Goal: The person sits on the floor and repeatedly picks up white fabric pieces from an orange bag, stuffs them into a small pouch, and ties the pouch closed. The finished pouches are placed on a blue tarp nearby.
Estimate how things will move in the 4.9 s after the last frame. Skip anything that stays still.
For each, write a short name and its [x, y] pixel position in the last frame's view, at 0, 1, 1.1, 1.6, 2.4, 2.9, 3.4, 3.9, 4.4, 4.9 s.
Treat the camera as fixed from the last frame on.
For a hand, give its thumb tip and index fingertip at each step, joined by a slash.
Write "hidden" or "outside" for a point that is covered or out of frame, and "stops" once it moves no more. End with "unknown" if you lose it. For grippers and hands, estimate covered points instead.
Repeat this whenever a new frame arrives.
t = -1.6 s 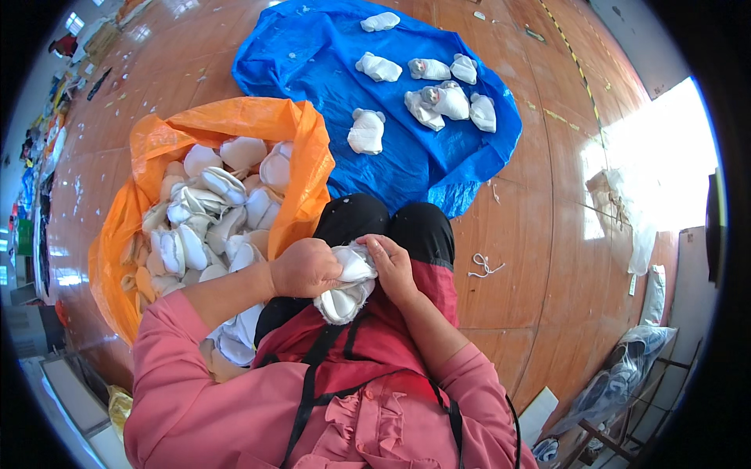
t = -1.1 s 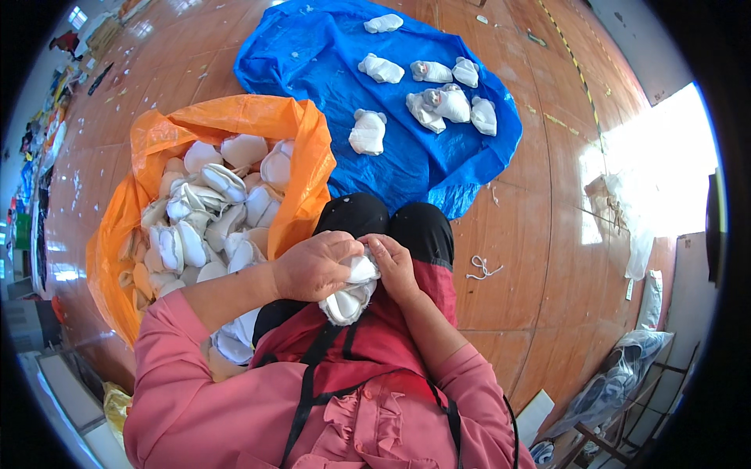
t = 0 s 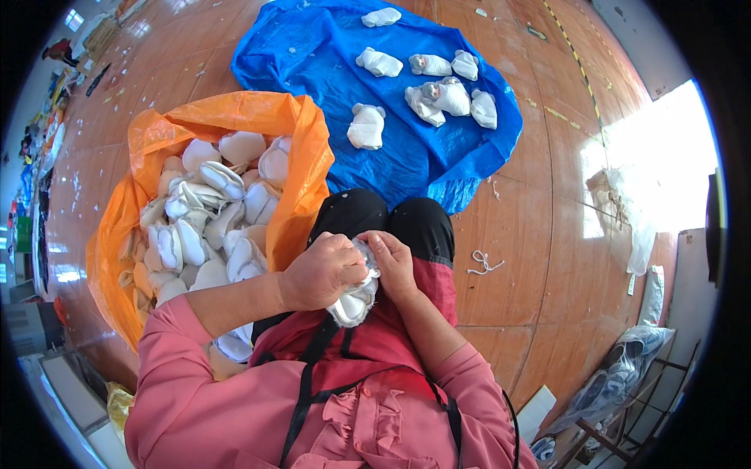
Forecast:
white inside-out plush toy skin with grey head: [357, 288] [359, 265] [358, 260] [348, 250] [341, 268] [340, 276] [347, 279] stops
left hand: [355, 283]/[360, 277] [345, 268]/[362, 255] [345, 258]/[360, 247] [339, 244]/[341, 231] [335, 263]/[335, 246] [346, 273]/[342, 249] [342, 278]/[337, 261] [337, 275]/[337, 261] [348, 301]/[346, 292] [358, 314]/[357, 300]
right hand: [371, 237]/[359, 239] [374, 223]/[358, 224] [378, 222]/[362, 220] [367, 239]/[361, 221] [349, 269]/[363, 234] [350, 269]/[361, 242] [355, 282]/[357, 249] [352, 272]/[362, 246] [356, 278]/[361, 260] [354, 276]/[359, 259]

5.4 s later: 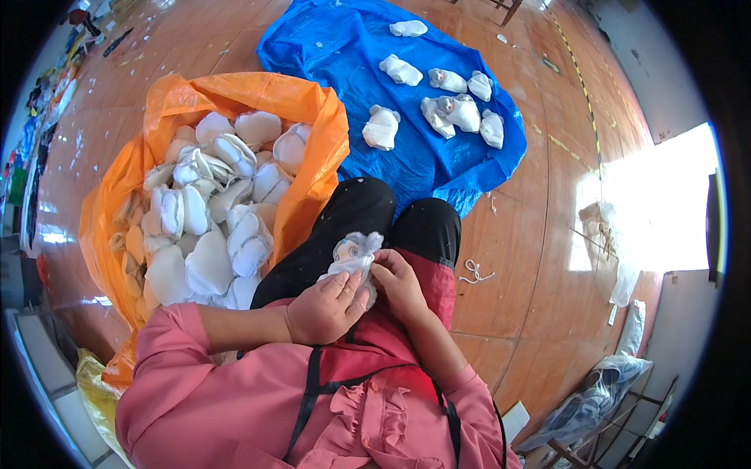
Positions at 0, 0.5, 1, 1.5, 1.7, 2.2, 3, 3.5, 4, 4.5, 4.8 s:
white inside-out plush toy skin with grey head: [356, 264] [357, 282] [346, 289] [342, 291] [340, 288] [341, 269] [339, 248] stops
left hand: [359, 308]/[364, 292] [361, 267]/[360, 239] [367, 262]/[348, 242] [360, 262]/[344, 244] [358, 256]/[349, 242] [357, 236]/[354, 218] [358, 218]/[336, 208] [355, 222]/[336, 210] [357, 220]/[350, 209] [358, 214]/[357, 211] [354, 209]/[353, 209]
right hand: [369, 266]/[370, 261] [357, 267]/[362, 253] [344, 278]/[358, 266] [343, 281]/[351, 262] [344, 281]/[349, 260] [351, 266]/[365, 244] [329, 257]/[348, 255] [332, 265]/[352, 263] [340, 260]/[352, 263] [349, 261]/[362, 265] [343, 256]/[362, 258]

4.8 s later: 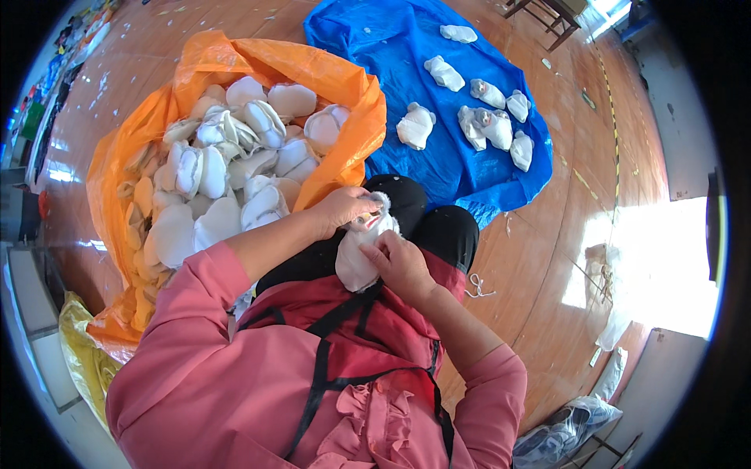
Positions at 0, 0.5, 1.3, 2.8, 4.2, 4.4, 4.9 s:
white inside-out plush toy skin with grey head: [363, 244] [364, 249] [361, 252] [360, 256] [362, 278] [362, 276] [357, 285]
left hand: [380, 203]/[378, 203] [384, 210]/[382, 209] [348, 240]/[370, 219] [330, 255]/[331, 245] [324, 276]/[336, 269] [339, 267]/[342, 258] [339, 275]/[342, 264]
right hand: [363, 249]/[380, 255] [358, 256]/[381, 257] [353, 257]/[375, 250] [352, 275]/[362, 274] [370, 301]/[381, 299] [375, 284]/[385, 278] [366, 281]/[377, 272]

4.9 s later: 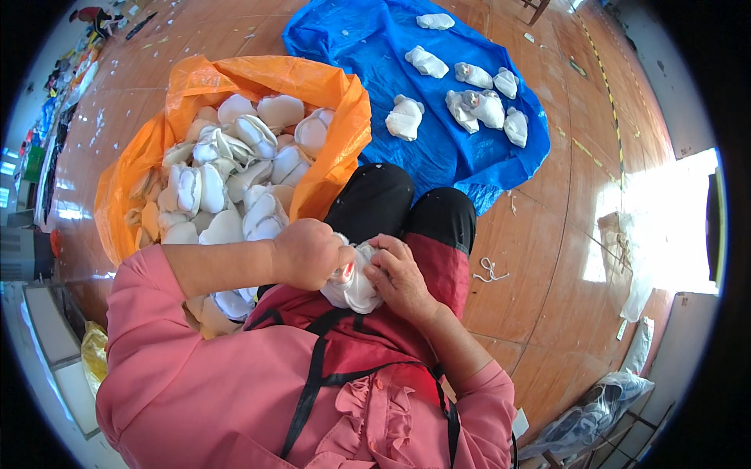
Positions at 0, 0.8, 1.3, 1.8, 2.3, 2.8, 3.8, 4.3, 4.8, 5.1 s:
white inside-out plush toy skin with grey head: [354, 277] [361, 277] [362, 266] [366, 283] [366, 281] [371, 279] [363, 239] [362, 241] [368, 246] [367, 248]
left hand: [335, 269]/[337, 258] [344, 272]/[348, 260] [330, 263]/[352, 223] [349, 299]/[370, 242] [359, 305]/[364, 248] [370, 271]/[369, 248] [359, 221]/[349, 215] [362, 225]/[362, 233] [365, 221]/[366, 235] [360, 229]/[360, 240]
right hand: [362, 272]/[373, 262] [377, 266]/[367, 268] [393, 257]/[379, 263] [373, 261]/[374, 268] [380, 262]/[370, 268] [393, 257]/[378, 257] [353, 258]/[376, 236] [373, 256]/[378, 243] [372, 261]/[387, 242] [372, 264]/[386, 250]

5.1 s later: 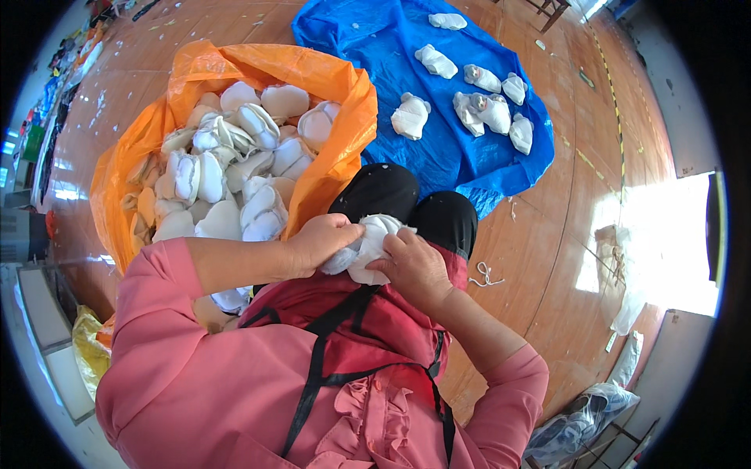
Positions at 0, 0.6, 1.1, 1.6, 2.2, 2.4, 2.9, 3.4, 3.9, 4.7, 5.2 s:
white inside-out plush toy skin with grey head: [367, 249] [349, 296] [342, 283] [339, 282] [336, 285] [332, 286] [344, 294] [354, 285] [363, 284] [375, 286] [384, 287]
left hand: [362, 229]/[360, 240] [348, 275]/[350, 291] [342, 261]/[339, 280] [345, 262]/[343, 285] [343, 265]/[345, 288] [341, 269]/[344, 290] [348, 277]/[349, 290] [348, 301]/[348, 280] [363, 291]/[362, 271] [376, 300]/[369, 271] [366, 332]/[377, 306]
right hand: [372, 265]/[387, 252] [378, 314]/[391, 306] [365, 293]/[359, 275] [360, 302]/[356, 283] [358, 303]/[356, 287] [357, 307]/[361, 297] [367, 314]/[372, 303] [370, 298]/[371, 262] [385, 273]/[380, 255] [394, 255]/[380, 255] [399, 264]/[388, 268]

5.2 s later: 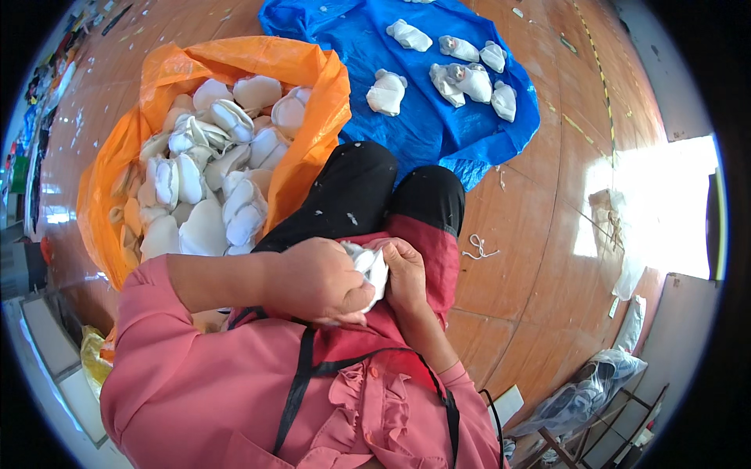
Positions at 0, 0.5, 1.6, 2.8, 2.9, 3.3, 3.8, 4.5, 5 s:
white inside-out plush toy skin with grey head: [368, 271] [347, 271] [350, 254] [354, 256] [355, 254] [357, 245] [363, 246] [361, 244] [358, 234]
left hand: [353, 319]/[361, 291] [311, 269]/[324, 270] [333, 232]/[341, 226] [357, 216]/[353, 211] [360, 213]/[355, 209] [361, 200]/[357, 197] [364, 204]/[365, 196] [358, 208]/[359, 201] [351, 199]/[353, 196]
right hand: [383, 245]/[372, 250] [349, 280]/[344, 250] [361, 247]/[355, 229] [358, 255]/[367, 234] [360, 255]/[370, 234] [368, 247]/[372, 230] [367, 245]/[376, 225] [369, 244]/[376, 228] [374, 242]/[380, 232]

